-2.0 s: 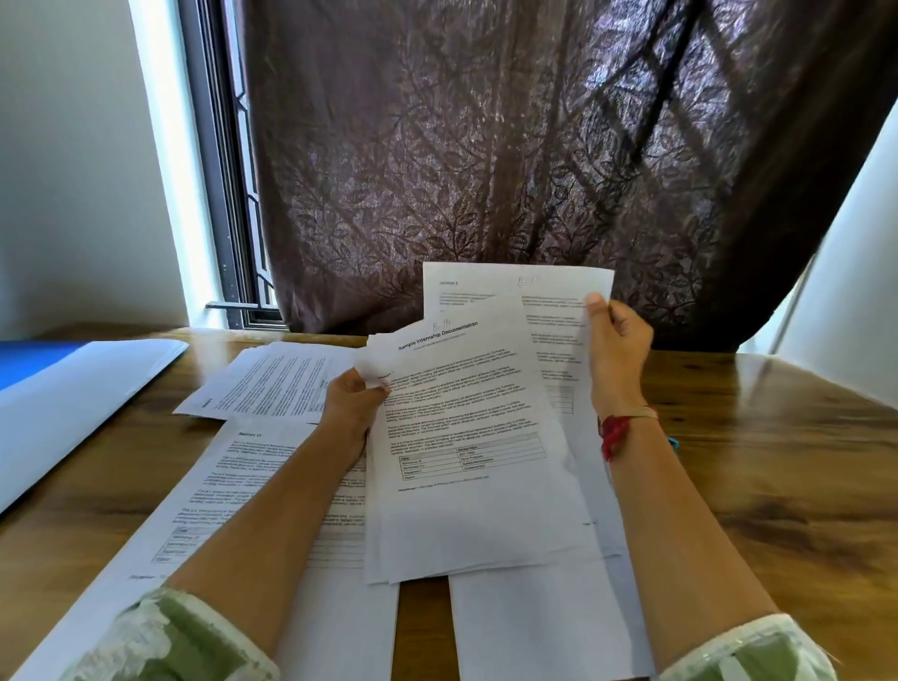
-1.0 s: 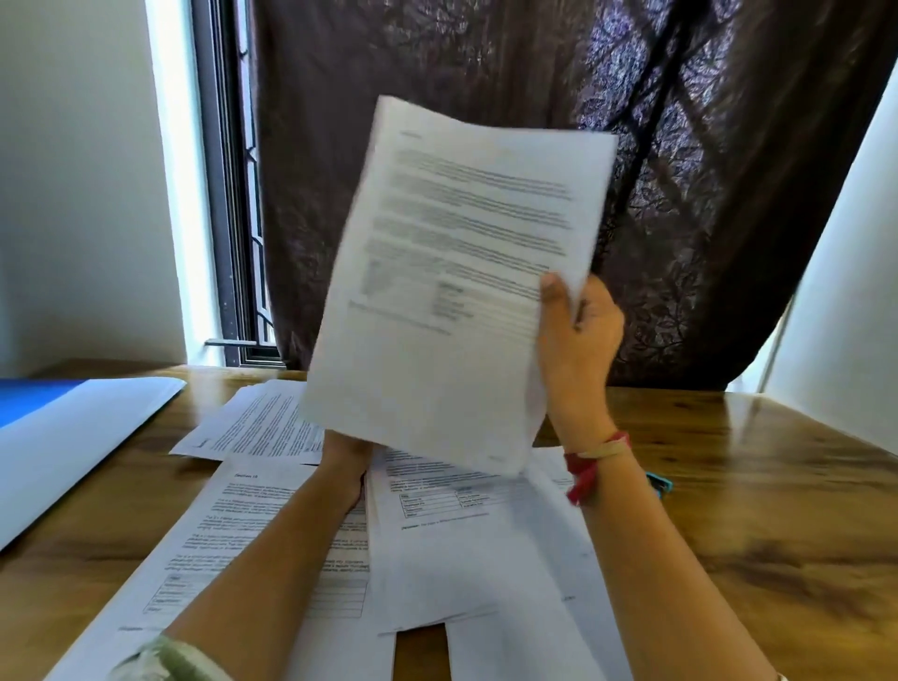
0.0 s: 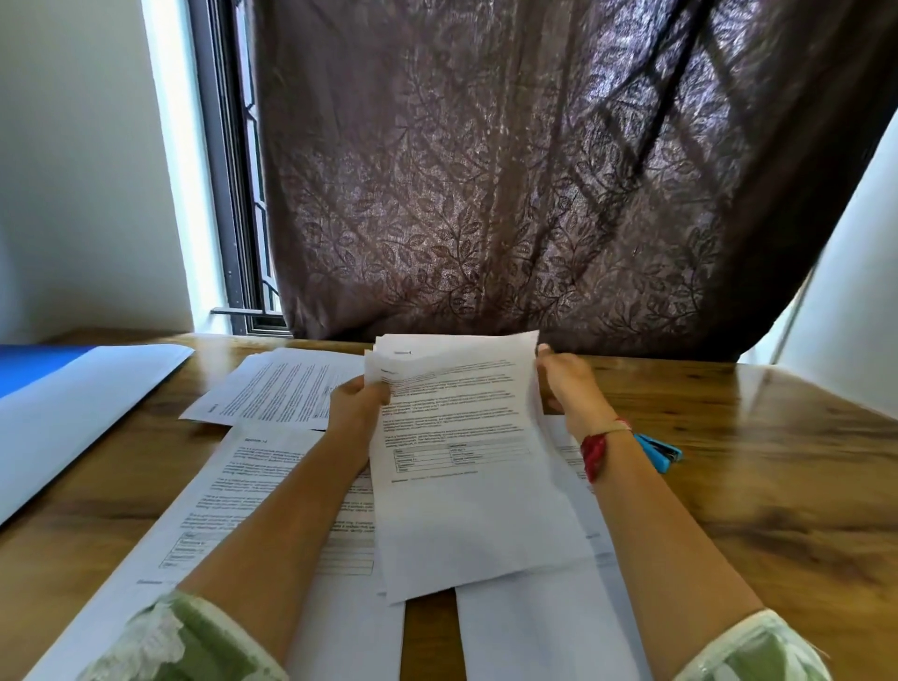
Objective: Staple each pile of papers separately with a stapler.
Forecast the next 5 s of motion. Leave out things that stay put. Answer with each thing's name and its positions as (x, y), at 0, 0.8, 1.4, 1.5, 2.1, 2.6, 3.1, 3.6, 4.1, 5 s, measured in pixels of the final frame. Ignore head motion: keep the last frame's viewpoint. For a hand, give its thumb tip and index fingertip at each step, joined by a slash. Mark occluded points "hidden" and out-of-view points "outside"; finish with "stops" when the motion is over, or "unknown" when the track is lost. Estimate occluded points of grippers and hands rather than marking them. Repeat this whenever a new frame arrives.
stack of printed papers: (466, 461) (470, 453) (471, 459) (468, 454) (476, 488) (467, 476) (468, 459) (466, 459) (472, 455) (466, 462)
printed paper sheet: hidden hidden (516, 334) (535, 351) (499, 264) (481, 448) (472, 459) hidden hidden hidden
printed paper sheet: hidden hidden hidden hidden hidden hidden hidden hidden (551, 361) (519, 243)
right hand: (539, 344)/(526, 365) (539, 351)/(538, 366) (543, 357)/(550, 363) (570, 322)/(572, 331) (629, 221)/(631, 232) (544, 368)/(540, 363) (558, 333)/(547, 350) (535, 371)/(536, 374) (574, 333)/(563, 352) (574, 239)/(571, 235)

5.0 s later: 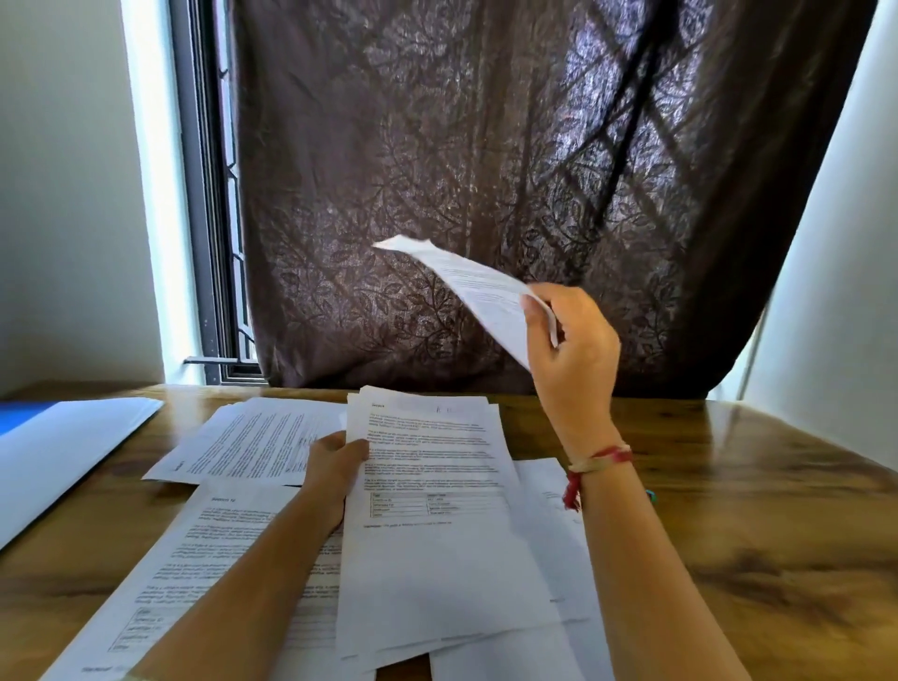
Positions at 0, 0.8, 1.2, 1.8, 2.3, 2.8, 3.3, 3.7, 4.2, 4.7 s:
stack of printed papers: (442, 513) (438, 520) (436, 527) (440, 542) (447, 542) (453, 504) (449, 520) (447, 512) (448, 520) (435, 532)
printed paper sheet: (484, 298) (467, 489) (464, 493) (466, 481) (461, 482) (449, 493) hidden hidden hidden hidden
printed paper sheet: hidden hidden hidden hidden hidden hidden (461, 374) (526, 370) (611, 313) (553, 356)
left hand: (367, 447)/(375, 437) (364, 439)/(371, 436) (388, 421)/(385, 432) (398, 442)/(383, 417) (377, 427)/(394, 434) (386, 454)/(397, 433) (392, 447)/(381, 451) (387, 449)/(392, 432) (382, 449)/(388, 437) (378, 457)/(391, 434)
right hand: (535, 294)/(532, 291) (518, 442)/(503, 429) (519, 443)/(507, 436) (530, 465)/(526, 455) (524, 462)/(515, 451) (549, 379)/(532, 406) (514, 443)/(513, 436) (554, 388)/(558, 395) (662, 373)/(670, 361) (598, 382)/(597, 369)

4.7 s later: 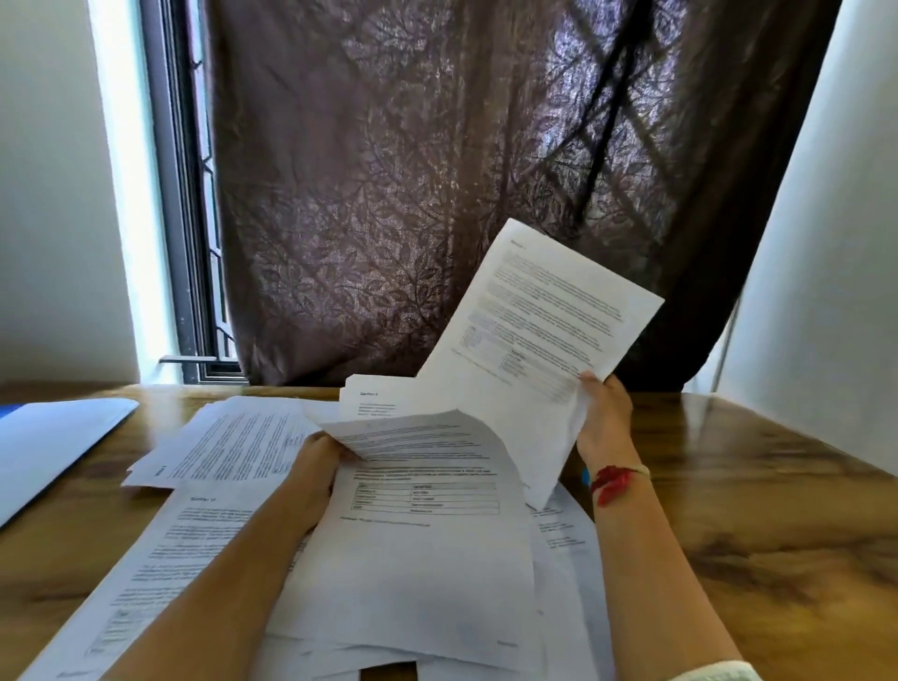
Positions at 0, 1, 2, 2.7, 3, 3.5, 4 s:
stack of printed papers: (418, 527) (428, 485) (421, 487) (413, 508) (421, 506) (417, 498) (415, 513)
left hand: (360, 454)/(373, 431) (351, 451)/(347, 421) (366, 417)/(362, 418) (357, 440)/(328, 412) (374, 451)/(356, 415) (369, 447)/(329, 405) (368, 450)/(362, 417)
right hand: (577, 376)/(576, 363) (497, 449)/(473, 429) (486, 361)/(455, 395) (439, 456)/(439, 440) (478, 395)/(502, 378) (487, 368)/(483, 351) (459, 450)/(444, 451)

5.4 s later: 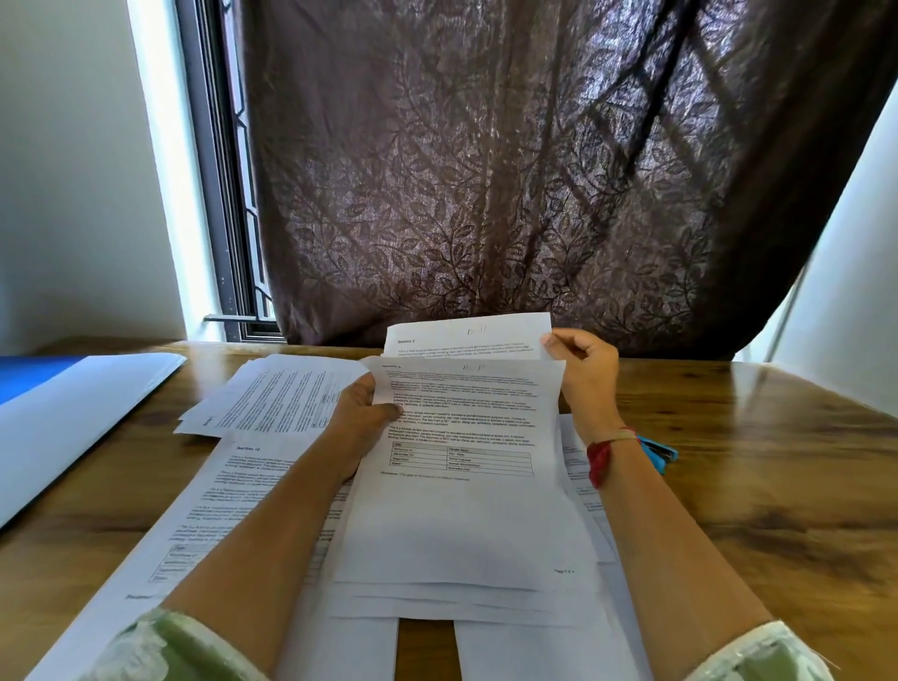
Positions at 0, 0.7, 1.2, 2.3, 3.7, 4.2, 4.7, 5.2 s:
stack of printed papers: (460, 470) (457, 471) (461, 466) (461, 457) (459, 461) (455, 469) (452, 466) (454, 451)
left hand: (403, 409)/(410, 380) (395, 385)/(413, 393) (399, 396)/(405, 394) (400, 417)/(406, 378) (403, 393)/(403, 401) (382, 403)/(389, 392) (389, 407)/(392, 392) (388, 404)/(359, 370)
right hand: (547, 340)/(542, 337) (552, 338)/(547, 349) (536, 361)/(549, 354) (545, 332)/(546, 338) (534, 354)/(537, 351) (531, 374)/(511, 375) (514, 374)/(519, 373) (530, 330)/(499, 349)

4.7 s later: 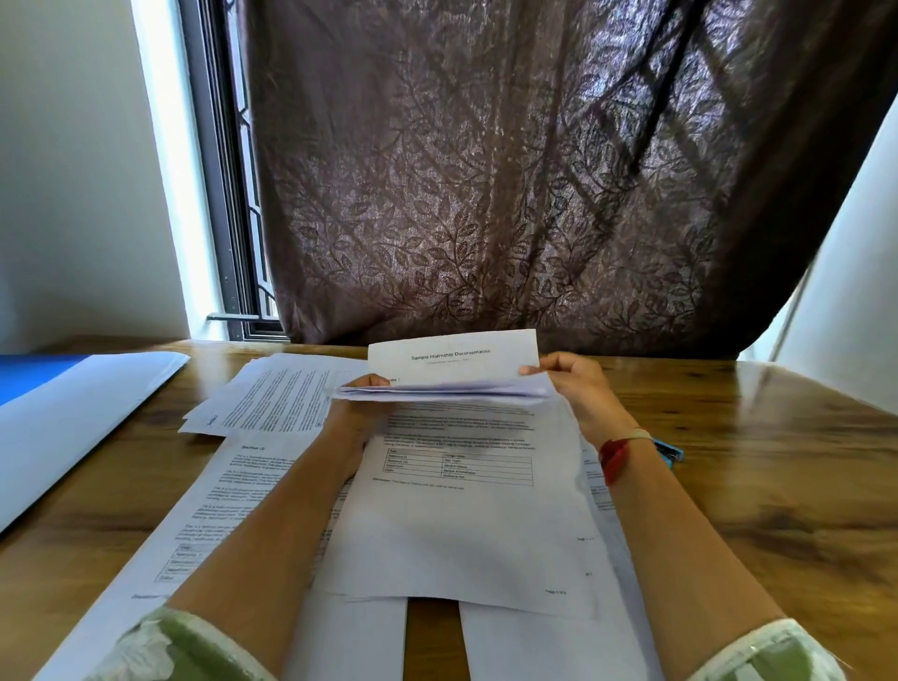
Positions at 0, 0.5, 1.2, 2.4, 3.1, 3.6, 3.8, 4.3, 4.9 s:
stack of printed papers: (457, 466) (459, 451) (460, 412) (458, 316) (455, 312) (466, 308) (453, 339) (457, 337) (455, 331)
left hand: (394, 407)/(397, 392) (393, 404)/(363, 369) (376, 370)/(369, 344) (382, 344)/(367, 327) (384, 343)/(368, 325) (386, 333)/(366, 315) (382, 342)/(374, 325) (389, 333)/(380, 325) (387, 354)/(384, 345)
right hand: (519, 373)/(524, 373) (536, 329)/(504, 349) (508, 401)/(497, 380) (524, 336)/(523, 324) (507, 350)/(512, 315) (522, 348)/(530, 312) (515, 352)/(515, 327) (513, 343)/(512, 326) (505, 366)/(509, 345)

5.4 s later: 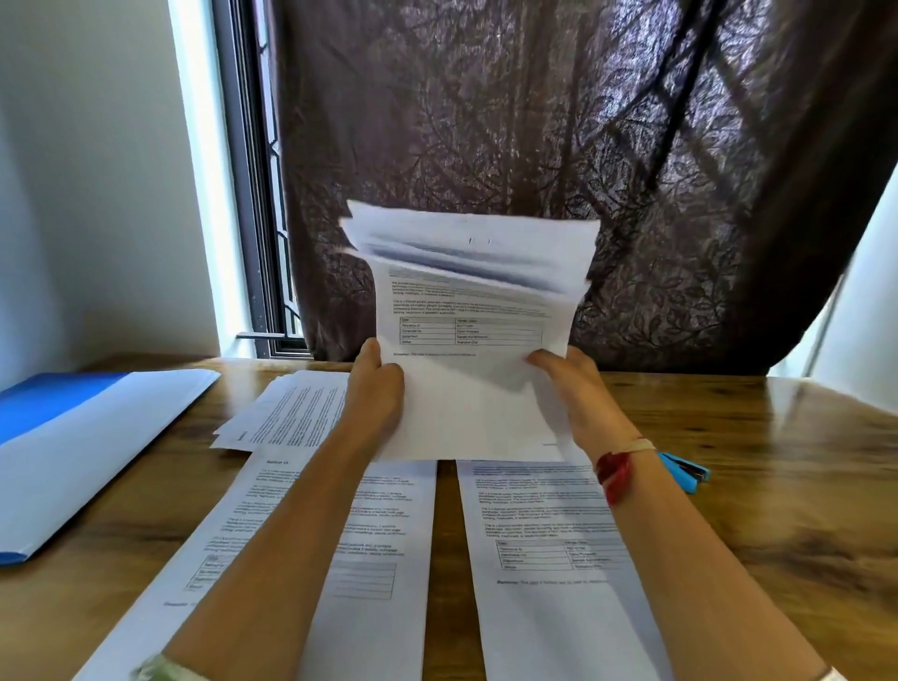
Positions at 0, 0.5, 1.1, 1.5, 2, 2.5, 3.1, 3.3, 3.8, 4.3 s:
stack of printed papers: (474, 340) (493, 425) (476, 490) (467, 512) (471, 507) (476, 495) (471, 507) (477, 509) (477, 546) (481, 554)
left hand: (395, 370)/(405, 347) (416, 412)/(417, 412) (397, 415)/(397, 417) (398, 412)/(414, 414) (399, 398)/(404, 409) (408, 393)/(425, 414) (407, 405)/(416, 416) (410, 406)/(420, 413) (438, 421)/(447, 424) (444, 422)/(444, 418)
right hand: (526, 354)/(528, 341) (558, 396)/(552, 376) (530, 415)/(520, 402) (526, 406)/(529, 404) (529, 405)/(529, 404) (538, 402)/(534, 405) (525, 409)/(523, 411) (531, 404)/(530, 405) (472, 399)/(485, 406) (478, 411)/(469, 405)

